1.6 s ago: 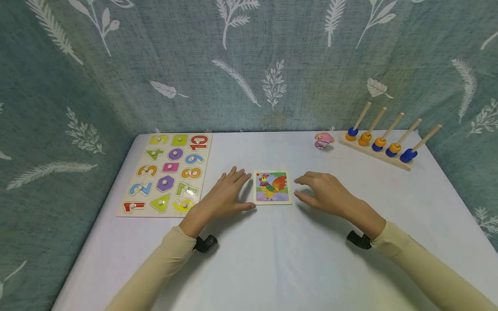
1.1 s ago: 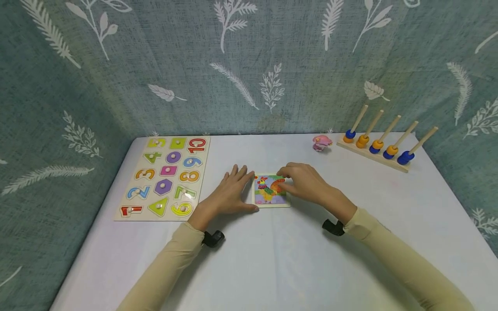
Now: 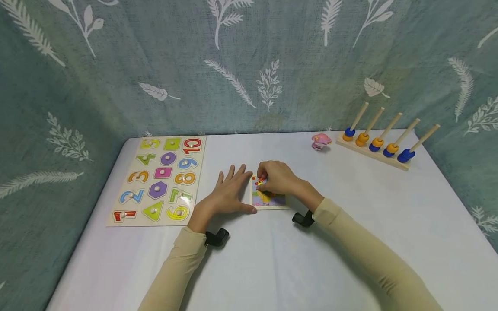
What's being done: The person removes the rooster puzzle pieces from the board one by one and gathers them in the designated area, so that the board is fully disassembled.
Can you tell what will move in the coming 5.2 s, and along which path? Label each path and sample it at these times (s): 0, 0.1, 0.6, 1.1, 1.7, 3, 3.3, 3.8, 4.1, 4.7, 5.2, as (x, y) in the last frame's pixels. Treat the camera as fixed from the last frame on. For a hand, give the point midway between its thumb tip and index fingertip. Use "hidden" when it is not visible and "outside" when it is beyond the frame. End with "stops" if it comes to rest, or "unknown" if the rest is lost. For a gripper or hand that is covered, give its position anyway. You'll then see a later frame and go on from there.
puzzle piece with red sun and rooster head: (258, 181) (258, 181) (258, 181) (257, 180) (258, 181) (286, 172) (297, 173) (302, 177) (303, 179) (300, 177) hidden
right hand: (251, 184) (251, 183) (251, 183) (250, 182) (249, 181) (277, 175) (287, 175) (295, 177) (295, 178) (293, 174) (277, 172)

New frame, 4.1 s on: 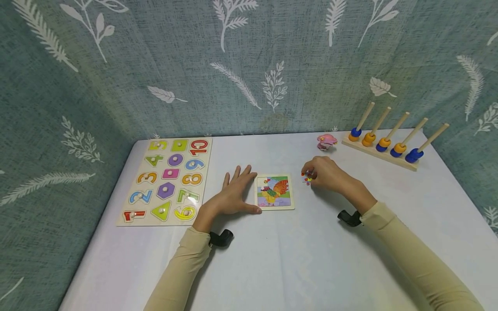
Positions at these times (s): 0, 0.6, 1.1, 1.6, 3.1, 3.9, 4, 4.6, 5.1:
puzzle piece with green stripe: (261, 193) (261, 193) (261, 193) (261, 193) (261, 193) (261, 191) (261, 191) (267, 186) (281, 186)
right hand: (300, 178) (299, 174) (283, 173) (264, 182) (255, 190) (252, 191) (252, 191) (255, 186) (271, 188)

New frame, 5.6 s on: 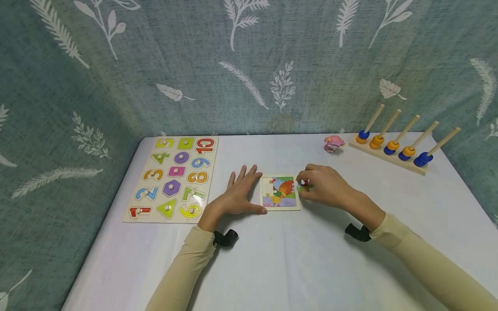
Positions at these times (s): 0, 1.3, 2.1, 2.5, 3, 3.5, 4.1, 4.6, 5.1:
puzzle piece with green stripe: (303, 186) (317, 192) (317, 192) hidden hidden hidden (317, 194) stops
right hand: (292, 188) (305, 195) (304, 194) (294, 190) (280, 191) (267, 195) (259, 200) stops

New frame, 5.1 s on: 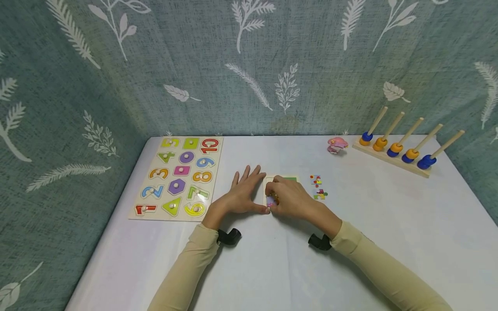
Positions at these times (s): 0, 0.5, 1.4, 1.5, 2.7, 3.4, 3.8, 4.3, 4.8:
purple corner puzzle piece: (271, 201) (271, 200) (292, 200) (300, 201) (321, 208) stops
right hand: (263, 201) (262, 200) (281, 201) (286, 202) (310, 209) (311, 211) (306, 201) (281, 188) (270, 184)

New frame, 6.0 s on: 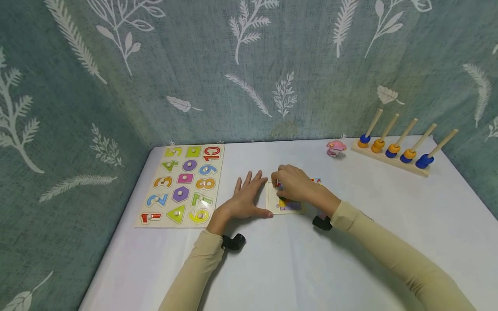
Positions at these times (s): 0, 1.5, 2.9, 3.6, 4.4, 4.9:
light blue puzzle piece: (280, 186) (280, 186) (320, 171) (335, 176) stops
right hand: (269, 191) (270, 190) (309, 176) (324, 182) stops

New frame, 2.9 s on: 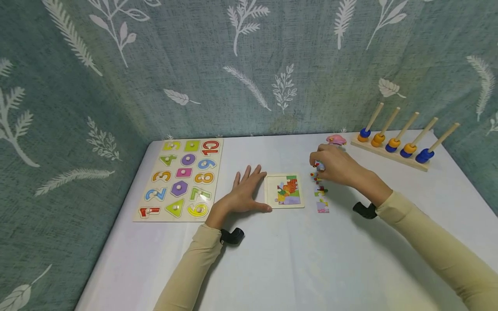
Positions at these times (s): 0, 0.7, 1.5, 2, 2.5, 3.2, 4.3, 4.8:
light blue puzzle piece: (320, 166) (334, 171) (335, 174) (337, 174) hidden hidden (334, 176) (334, 176)
right hand: (308, 171) (323, 177) (323, 179) (323, 178) (315, 173) (287, 176) (272, 193) (272, 192)

